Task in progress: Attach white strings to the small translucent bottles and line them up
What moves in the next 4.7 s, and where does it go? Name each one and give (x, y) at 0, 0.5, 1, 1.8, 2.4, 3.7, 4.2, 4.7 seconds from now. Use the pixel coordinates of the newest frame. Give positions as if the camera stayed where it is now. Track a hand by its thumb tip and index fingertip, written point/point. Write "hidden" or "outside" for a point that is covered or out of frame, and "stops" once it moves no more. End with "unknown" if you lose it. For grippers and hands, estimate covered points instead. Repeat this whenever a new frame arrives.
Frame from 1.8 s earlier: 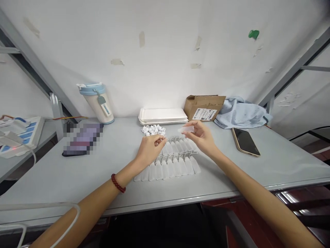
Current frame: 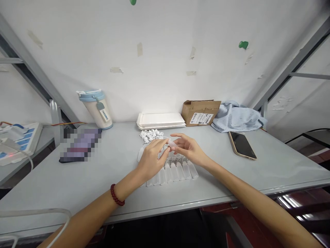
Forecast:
small translucent bottle: (172, 145) (171, 145) (171, 146) (176, 141) (164, 138) (163, 143) stops
small white bottle cap: hidden hidden hidden hidden (148, 139) (159, 142) stops
left hand: (168, 149)/(172, 141) (166, 143)/(170, 142) (168, 145)/(170, 146) (144, 138)/(147, 137) (149, 140)/(149, 139) (163, 143)/(164, 144) (164, 142)/(162, 150) (165, 141)/(163, 150)
right hand: (173, 148)/(170, 136) (173, 150)/(167, 141) (173, 150)/(167, 144) (175, 140)/(175, 139) (163, 137)/(163, 136) (165, 141)/(163, 138) stops

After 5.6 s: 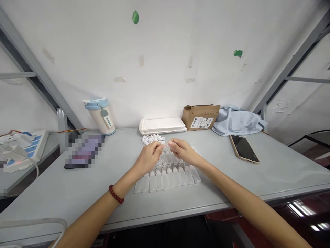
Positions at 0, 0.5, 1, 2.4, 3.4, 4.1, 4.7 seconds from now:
small translucent bottle: (167, 147) (166, 146) (168, 147) (166, 146) (178, 134) (181, 134) (183, 133)
small white bottle cap: (162, 147) (163, 146) (163, 148) (163, 147) (175, 135) (178, 134) (180, 133)
left hand: (164, 145)/(161, 153) (164, 143)/(163, 155) (166, 145)/(164, 154) (166, 143)/(164, 154) (148, 138)/(147, 142) (147, 144)/(149, 143) (148, 143)/(151, 142)
right hand: (168, 141)/(171, 149) (168, 140)/(173, 148) (169, 141)/(169, 148) (167, 143)/(173, 150) (181, 131)/(183, 134) (184, 136)/(180, 132) (186, 136)/(183, 132)

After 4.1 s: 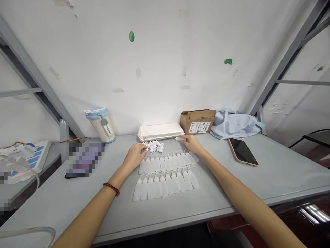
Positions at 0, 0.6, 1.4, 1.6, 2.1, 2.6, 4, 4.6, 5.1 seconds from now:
small translucent bottle: (194, 156) (194, 156) (194, 156) (194, 156) (194, 156) (193, 156) (167, 155) (166, 156) (164, 155)
small white bottle cap: hidden hidden hidden hidden (147, 150) (156, 152) (163, 152) stops
left hand: (146, 150)/(148, 150) (147, 149)/(150, 149) (149, 152)/(150, 152) (149, 153)/(149, 154) (149, 151)/(147, 153) (157, 153)/(155, 153) (164, 152)/(164, 148) (163, 153)/(165, 152) (163, 151)/(164, 151)
right hand: (183, 141)/(179, 137) (185, 141)/(182, 137) (187, 141)/(185, 137) (188, 140)/(187, 136) (192, 144)/(193, 147) (194, 153)/(202, 156) (168, 158)/(168, 159) (168, 160)/(168, 164) (169, 151)/(167, 154)

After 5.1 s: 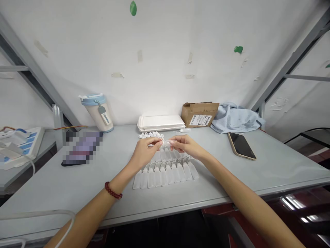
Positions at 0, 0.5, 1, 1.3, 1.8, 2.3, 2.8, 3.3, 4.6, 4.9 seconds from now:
left hand: (164, 142)/(165, 142) (163, 141)/(162, 139) (165, 141)/(165, 142) (165, 142)/(163, 152) (166, 142)/(166, 149) (167, 145)/(166, 152) (167, 144)/(164, 153) (166, 141)/(166, 152) (167, 143)/(161, 154) (168, 146)/(165, 150)

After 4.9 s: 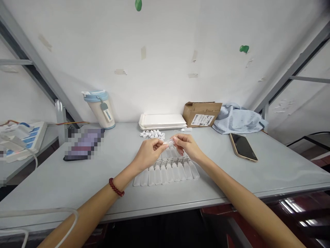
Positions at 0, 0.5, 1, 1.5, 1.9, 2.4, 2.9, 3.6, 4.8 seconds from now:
small translucent bottle: (170, 143) (170, 145) (181, 130) (186, 131) stops
small white bottle cap: (166, 143) (165, 145) (178, 130) (182, 131) stops
left hand: (169, 145)/(166, 149) (168, 147)/(165, 150) (142, 135)/(146, 135) (143, 139)/(148, 137) (144, 139)/(147, 138) (143, 140)/(147, 138) (143, 139)/(147, 138) (143, 139)/(148, 138) (146, 137)/(147, 135)
right hand: (172, 137)/(173, 143) (171, 137)/(180, 146) (184, 127)/(185, 132) (188, 133)/(188, 132) (189, 133)/(188, 131) (191, 133)/(190, 129) (188, 134)/(186, 133) (189, 133)/(187, 136) (190, 149)/(202, 151)

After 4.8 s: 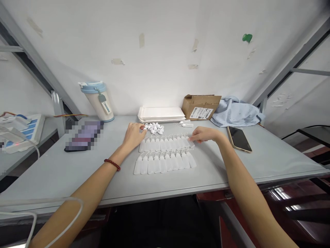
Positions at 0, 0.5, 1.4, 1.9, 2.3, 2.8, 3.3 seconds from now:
small translucent bottle: (190, 142) (187, 133) (170, 138) stops
small white bottle cap: (144, 128) (151, 128) (163, 134) stops
left hand: (146, 130)/(146, 127) (152, 130)/(152, 128) (165, 133)/(164, 132) (165, 133)/(164, 133) (165, 136)/(163, 134) (165, 131)/(162, 135) (167, 135)/(164, 138)
right hand: (189, 141)/(200, 143) (184, 131)/(190, 133) (166, 138)/(171, 138) (168, 136)/(170, 137) (166, 139)/(169, 137) (166, 138)/(168, 136) (167, 136)/(169, 136)

